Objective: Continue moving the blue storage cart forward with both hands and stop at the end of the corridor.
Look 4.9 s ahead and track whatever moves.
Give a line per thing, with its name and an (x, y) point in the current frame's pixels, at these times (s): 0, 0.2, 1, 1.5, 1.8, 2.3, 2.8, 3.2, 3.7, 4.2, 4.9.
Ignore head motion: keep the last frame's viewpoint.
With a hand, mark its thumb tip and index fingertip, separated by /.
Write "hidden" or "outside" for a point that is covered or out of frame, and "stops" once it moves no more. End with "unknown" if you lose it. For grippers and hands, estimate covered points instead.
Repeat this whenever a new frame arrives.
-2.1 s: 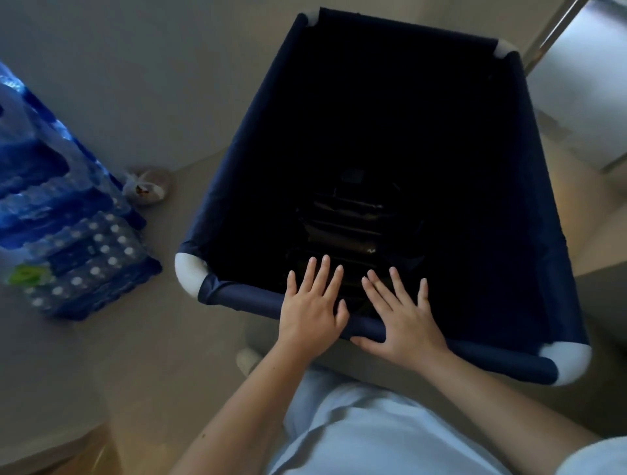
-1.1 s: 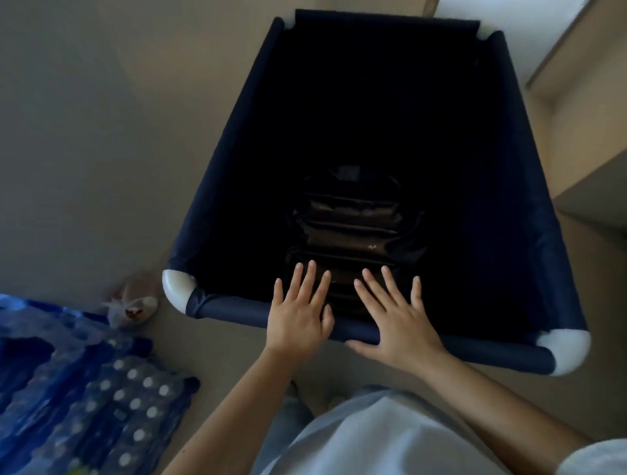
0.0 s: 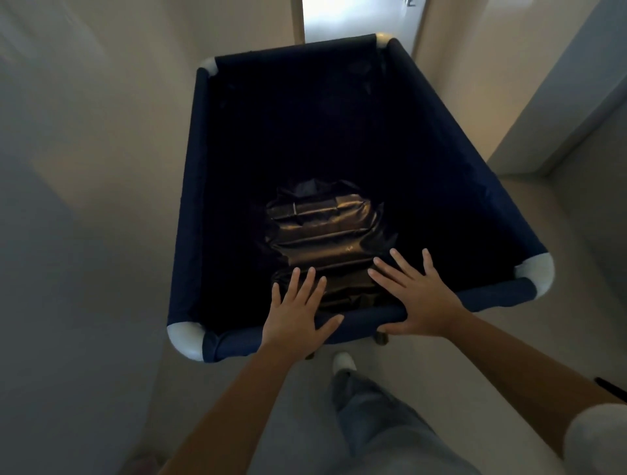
blue fabric storage cart: (331, 188) (325, 158) (296, 85) (306, 65) (332, 63) (372, 64) (424, 90) (481, 102) (557, 100) (567, 101) (518, 82)
left hand: (339, 314)/(322, 273) (328, 269)/(313, 238) (304, 159)/(295, 145) (311, 132)/(300, 125) (342, 130)/(324, 123) (402, 133)/(375, 127) (470, 164)/(433, 155) (537, 183)/(490, 175) (619, 180)/(565, 177) outside/(574, 171) (574, 144)/(524, 144)
right hand: (377, 327)/(371, 273) (362, 282)/(359, 239) (332, 174)/(331, 144) (337, 148)/(332, 117) (367, 142)/(356, 115) (423, 142)/(405, 117) (491, 169)/(464, 141) (559, 184)/(522, 156) outside/(598, 149) outside/(600, 144) (583, 145)/(546, 124)

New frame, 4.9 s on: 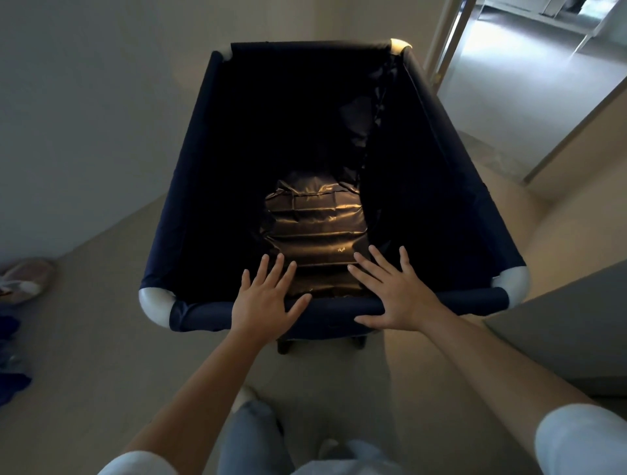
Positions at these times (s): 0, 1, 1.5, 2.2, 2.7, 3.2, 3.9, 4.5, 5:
blue fabric storage cart: (323, 186) (283, 75) (273, 41) (255, 8) outside outside outside (202, 1) (171, 17)
left hand: (307, 293)/(293, 256) (256, 143)/(255, 128) (236, 98)/(238, 89) (214, 52)/(223, 46) (220, 29)/(230, 24) (211, 12)/(227, 18) (196, 24)/(209, 22) (160, 41)/(175, 37) (128, 64)/(145, 59)
right hand: (354, 315)/(349, 262) (288, 164)/(294, 136) (256, 114)/(269, 94) (222, 66)/(245, 58) (222, 38)/(245, 31) (215, 27)/(239, 23) (191, 29)/(218, 27) (158, 52)/(181, 42) (131, 81)/(160, 70)

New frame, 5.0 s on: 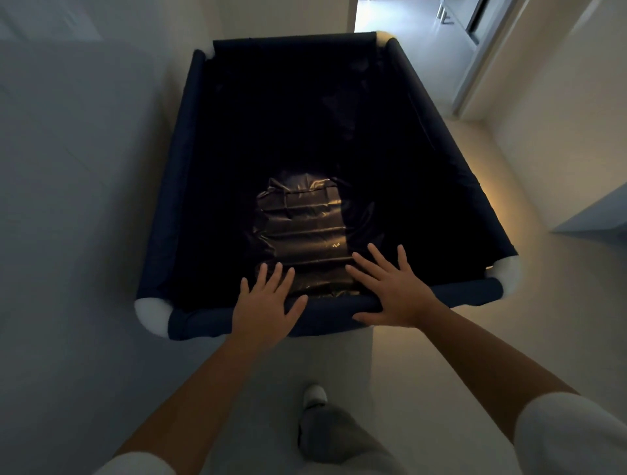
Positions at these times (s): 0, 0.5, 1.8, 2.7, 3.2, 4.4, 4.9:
blue fabric storage cart: (313, 181) (351, 201) (350, 111) (295, 75) (269, 53) (268, 15) (267, 10)
left hand: (301, 295)/(291, 264) (360, 330)/(346, 294) (369, 198)/(346, 184) (286, 152)/(276, 143) (251, 121)/(247, 118) (254, 66)/(249, 68) (255, 67)/(251, 64)
right hand: (352, 315)/(345, 263) (411, 341)/(395, 285) (402, 206)/(385, 178) (319, 165)/(316, 138) (282, 139)/(282, 114) (279, 87)/(282, 70) (280, 81)/(282, 61)

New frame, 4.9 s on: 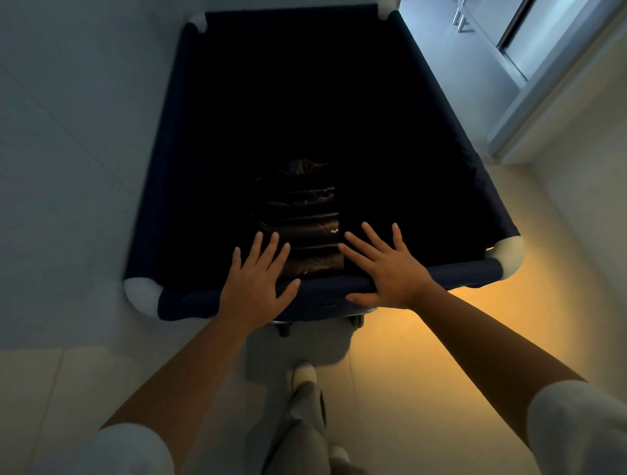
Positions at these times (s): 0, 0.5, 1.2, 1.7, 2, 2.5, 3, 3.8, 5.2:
blue fabric storage cart: (312, 162) (312, 166) (315, 165) (310, 165) (305, 165) (298, 166) (297, 168) (299, 171) (305, 166)
left hand: (297, 278)/(283, 247) (297, 276)/(284, 240) (299, 276)/(285, 243) (298, 275)/(284, 243) (298, 278)/(287, 240) (254, 285)/(241, 254) (251, 283)/(236, 249) (249, 283)/(235, 247) (329, 294)/(309, 242)
right hand: (342, 292)/(339, 241) (342, 291)/(341, 240) (345, 291)/(345, 238) (344, 291)/(345, 238) (302, 299)/(305, 240) (280, 302)/(288, 240) (279, 303)/(290, 242) (279, 303)/(290, 242) (347, 293)/(363, 234)

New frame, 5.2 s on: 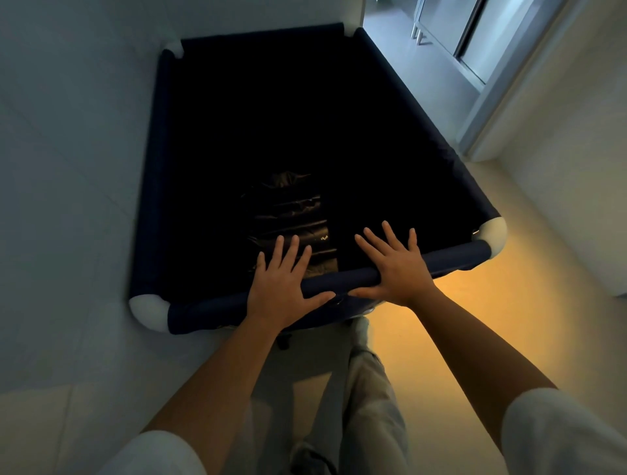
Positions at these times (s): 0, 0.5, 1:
blue fabric storage cart: (296, 171) (298, 172) (312, 169)
left hand: (332, 290)/(306, 244) (332, 290)/(305, 247) (347, 286)/(317, 248)

